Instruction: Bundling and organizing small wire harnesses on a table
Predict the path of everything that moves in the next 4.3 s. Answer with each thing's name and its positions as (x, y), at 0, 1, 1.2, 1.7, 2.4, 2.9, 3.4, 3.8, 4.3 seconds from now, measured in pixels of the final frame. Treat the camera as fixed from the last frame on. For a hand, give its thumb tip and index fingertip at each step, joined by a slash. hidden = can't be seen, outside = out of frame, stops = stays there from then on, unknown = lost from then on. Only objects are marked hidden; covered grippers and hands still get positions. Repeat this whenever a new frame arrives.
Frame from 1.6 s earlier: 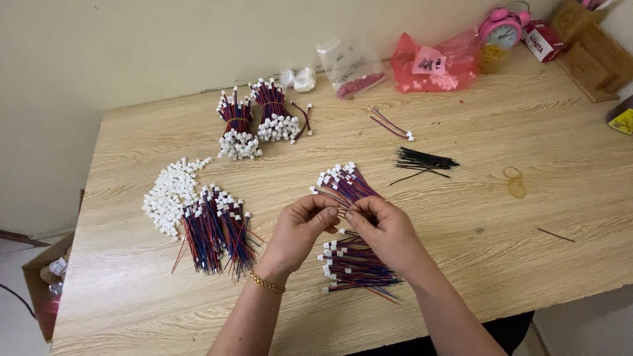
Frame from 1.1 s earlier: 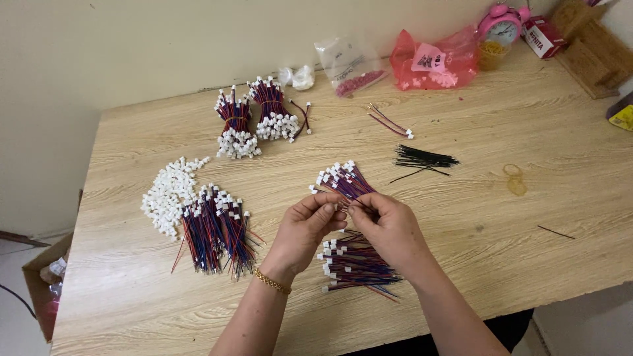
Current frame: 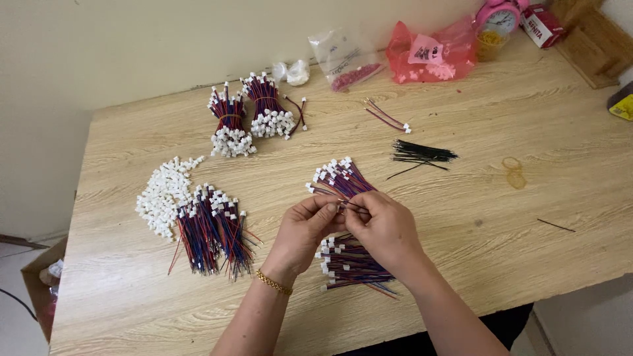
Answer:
left hand: (336, 204)/(343, 201) (315, 196)/(313, 191) (315, 198)/(313, 194) (322, 200)/(327, 192) (326, 203)/(332, 195) (326, 202)/(331, 196) (330, 203)/(332, 194) stops

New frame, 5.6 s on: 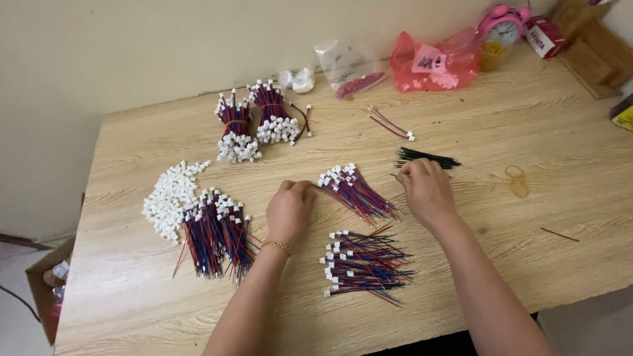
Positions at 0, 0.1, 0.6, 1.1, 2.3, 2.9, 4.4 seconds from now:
bunch of red and blue wires with white connectors: (356, 193) (356, 193) (356, 193) (356, 193) (356, 193) (356, 193) (351, 206)
bunch of red, blue and black wire harnesses: (364, 262) (364, 262) (364, 262) (364, 262) (364, 262) (358, 268) (252, 226)
left hand: (315, 195)/(312, 187) (309, 192)/(305, 177) (305, 195)/(303, 190) (329, 212)/(332, 200) (340, 218)/(343, 210) (347, 234)/(350, 223) (324, 215)/(339, 194)
right hand: (399, 176)/(403, 176) (398, 175)/(400, 176) (362, 206)/(362, 203) (351, 215)/(354, 214) (350, 218)/(351, 219) (352, 244)/(358, 232) (360, 214)/(350, 199)

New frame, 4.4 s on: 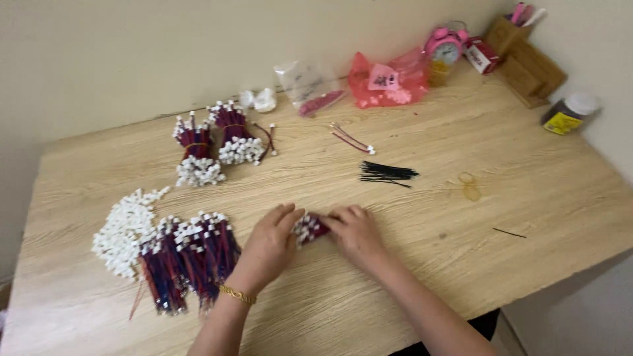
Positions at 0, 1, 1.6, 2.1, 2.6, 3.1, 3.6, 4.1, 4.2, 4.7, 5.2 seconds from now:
bunch of red and blue wires with white connectors: (313, 227) (346, 235) (344, 239) (330, 242) (310, 251) stops
small bunch of black wires: hidden (395, 158) (380, 189) (364, 223) (359, 228) (337, 230) (334, 231) (332, 234) (332, 236) (330, 239) (375, 219)
single wire harness with white connector: hidden hidden hidden hidden (316, 227) (305, 228) (309, 229) (313, 235) (314, 235) (319, 239) (318, 267)
left hand: (292, 235)/(305, 212) (305, 247)/(309, 222) (319, 227)/(336, 204) (306, 239)/(304, 226) (301, 239)/(299, 223) (298, 234)/(302, 222) (302, 238)/(304, 227) (300, 238)/(304, 227) (298, 238)/(303, 227) (309, 243)/(310, 235) (302, 274)/(301, 264)
right hand: (329, 230)/(317, 216) (395, 160)/(393, 161) (326, 254)/(323, 251) (368, 225)/(362, 227) (347, 233)/(346, 229) (321, 233)/(322, 233) (320, 239)/(325, 237) (319, 240)/(322, 236) (318, 242)/(320, 237) (317, 243)/(319, 241) (375, 213)/(370, 208)

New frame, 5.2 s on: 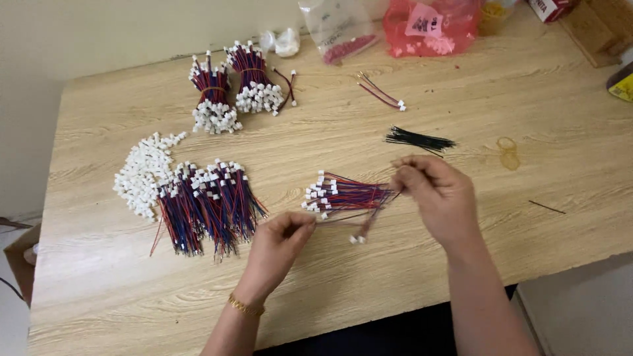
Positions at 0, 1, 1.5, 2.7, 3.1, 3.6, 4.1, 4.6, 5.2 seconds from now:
small bunch of black wires: (401, 176) (383, 218) (354, 209) (360, 196) (357, 200) (358, 194) hidden hidden (362, 201)
single wire harness with white connector: (334, 222) (343, 259) (336, 273) stops
single wire harness with white connector: hidden hidden (346, 215) (341, 199) (341, 199) (341, 198) (340, 236) stops
left hand: (316, 228)/(316, 219) (328, 264)/(319, 264) (336, 226)/(338, 214) (323, 200)/(329, 190) (327, 205)/(331, 194) (320, 198)/(326, 188) (312, 199)/(319, 187) (329, 201)/(334, 194) (332, 203)/(335, 198)
right hand: (401, 169)/(396, 164) (380, 226)/(379, 217) (354, 215)/(355, 207) (346, 200)/(350, 200) (345, 202)/(347, 196) (347, 198)/(347, 197) (341, 213)/(335, 216) (342, 208)/(340, 211) (344, 204)/(341, 202)

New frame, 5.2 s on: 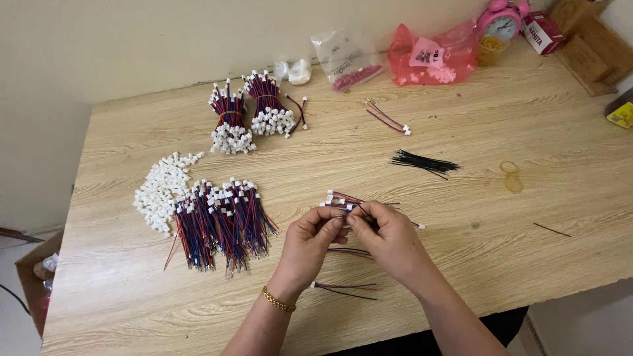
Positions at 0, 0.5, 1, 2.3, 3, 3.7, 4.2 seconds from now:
small bunch of black wires: (369, 218) (369, 212) (368, 219) hidden (411, 208) (375, 209) (379, 218)
left hand: (340, 220)/(343, 215) (336, 215)/(339, 203) (332, 215)/(336, 203) (331, 238)/(336, 229) (359, 249)/(359, 233) (332, 215)/(338, 209) (319, 213)/(325, 203)
right hand: (352, 221)/(350, 219) (353, 214)/(352, 213) (349, 218)/(353, 213) (396, 188)/(390, 201) (392, 215)/(392, 216) (370, 213)/(365, 219) (356, 226)/(351, 222)

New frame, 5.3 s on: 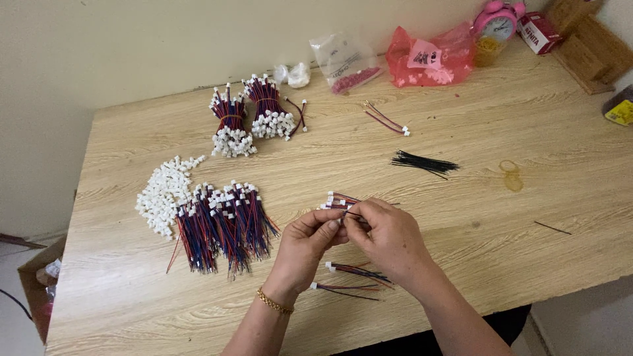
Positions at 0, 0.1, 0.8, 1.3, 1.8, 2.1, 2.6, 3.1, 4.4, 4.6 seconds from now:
left hand: (337, 221)/(343, 213) (337, 223)/(342, 214) (337, 241)/(334, 229) (334, 229)/(335, 224) (332, 221)/(334, 213) (331, 221)/(333, 215) (337, 222)/(340, 214) (340, 253)/(344, 248) (330, 189)/(331, 184) (319, 199)/(318, 191)
right hand: (347, 221)/(351, 219) (347, 222)/(349, 221) (373, 209)/(372, 212) (360, 220)/(356, 217) (353, 219)/(352, 216) (350, 221)/(351, 219) (349, 222)/(352, 222) (360, 235)/(362, 236) (407, 168)/(410, 158) (404, 160)/(414, 153)

